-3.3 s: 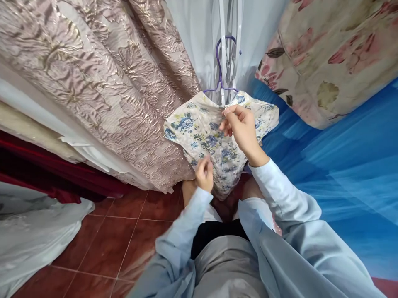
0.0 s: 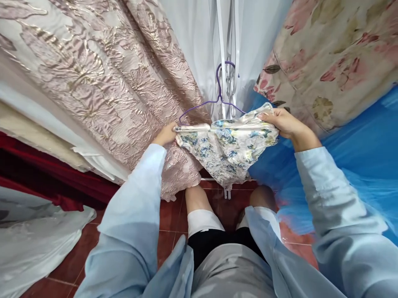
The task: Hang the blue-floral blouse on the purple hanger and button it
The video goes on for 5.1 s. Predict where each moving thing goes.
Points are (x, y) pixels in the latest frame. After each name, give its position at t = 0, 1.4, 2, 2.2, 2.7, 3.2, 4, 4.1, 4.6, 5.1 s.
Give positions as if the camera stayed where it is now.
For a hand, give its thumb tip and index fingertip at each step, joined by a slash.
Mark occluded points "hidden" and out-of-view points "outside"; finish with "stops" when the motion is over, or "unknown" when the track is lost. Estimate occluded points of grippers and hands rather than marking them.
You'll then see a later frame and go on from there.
white blouse with blue flowers: (225, 149) (190, 192) (217, 160) (217, 163) (226, 162) (230, 153) (238, 148) (239, 148) (239, 146) (235, 147)
purple hanger: (219, 104) (207, 146) (224, 114) (226, 113) (233, 110) stops
left hand: (180, 134)/(178, 132) (237, 124)/(239, 148) (260, 96)/(264, 123) unknown
right hand: (256, 117)/(258, 121) (237, 160)/(242, 147) (264, 172)/(262, 168) (251, 175)/(247, 165) (247, 188)/(243, 175) (253, 180)/(250, 170) (229, 194)/(230, 198) (229, 193)/(229, 197) (230, 191)/(233, 200) (232, 114)/(232, 127)

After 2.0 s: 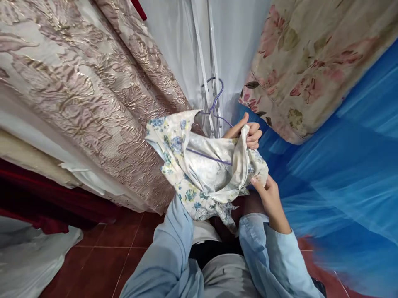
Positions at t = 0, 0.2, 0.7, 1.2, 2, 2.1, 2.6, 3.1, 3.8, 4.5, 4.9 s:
white blouse with blue flowers: (205, 170) (207, 172) (217, 170) (221, 161) (229, 156) (229, 156) (229, 154) (224, 155) (221, 160) (218, 156) (237, 155)
purple hanger: (210, 126) (212, 125) (221, 121) stops
right hand: (250, 178)/(249, 174) (238, 182)/(236, 173) (237, 195)/(234, 182) (242, 187)/(240, 177) (222, 202)/(223, 206) (222, 201)/(222, 206) (222, 199)/(226, 208) (217, 126)/(218, 137) (221, 128)/(222, 137) (218, 181)/(217, 186) (213, 185)/(215, 168)

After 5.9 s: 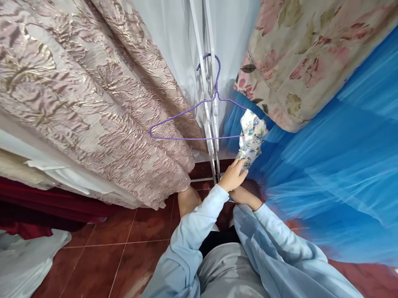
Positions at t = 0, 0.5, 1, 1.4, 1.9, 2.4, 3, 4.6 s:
white blouse with blue flowers: (249, 145) (242, 183) (234, 184) (215, 173) (203, 163) (224, 167) (223, 153) (224, 150)
purple hanger: (213, 110) (213, 110) (213, 110) (213, 110) (213, 110) (213, 110) (213, 110) (220, 97)
left hand: (246, 171)/(249, 160) (230, 180)/(236, 183) (204, 184)/(204, 181) (172, 146)/(169, 143) (166, 123)/(170, 126) (187, 126)/(190, 125) (181, 125)/(183, 128) (193, 111)/(194, 114)

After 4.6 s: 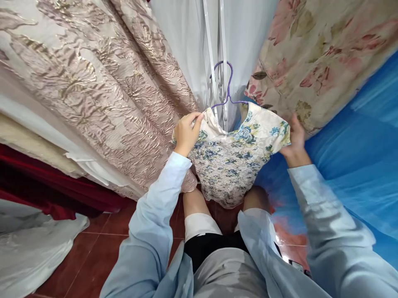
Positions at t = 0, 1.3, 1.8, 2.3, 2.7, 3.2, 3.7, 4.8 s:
white blouse with blue flowers: (230, 153) hidden (206, 156) (213, 151) (215, 148) (215, 154) stops
purple hanger: (229, 103) hidden hidden (207, 113) stops
right hand: (293, 109)/(273, 114) (253, 203)/(233, 202) (217, 189)/(218, 184) (221, 181)/(224, 185) (220, 190)/(220, 191) (219, 144)/(221, 145) (217, 122)/(217, 123) (214, 134)/(215, 135)

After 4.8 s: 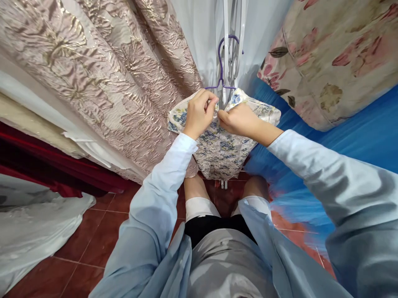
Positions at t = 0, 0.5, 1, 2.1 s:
white blouse with blue flowers: (223, 139) (221, 138) (237, 142) (237, 156)
left hand: (219, 95)/(214, 102) (159, 87)/(166, 102) (186, 125)/(191, 132) (207, 174)/(205, 170)
right hand: (221, 120)/(221, 121) (221, 171)/(220, 169) (209, 161)/(208, 146) (256, 106)/(259, 109)

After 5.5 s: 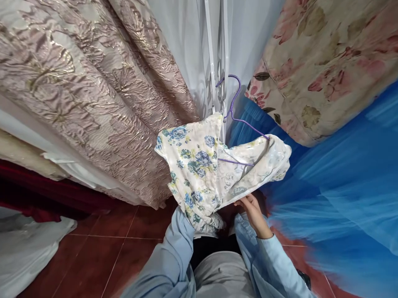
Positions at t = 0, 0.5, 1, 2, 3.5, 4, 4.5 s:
white blouse with blue flowers: (213, 170) (216, 163) (221, 159) (220, 160) (212, 159) (218, 197) (248, 198)
right hand: (238, 196)/(236, 196) (219, 199)/(223, 197) (223, 197)/(226, 201) (226, 149)/(226, 156) (215, 183)/(216, 188) (220, 179)/(221, 183) (256, 179)/(257, 185)

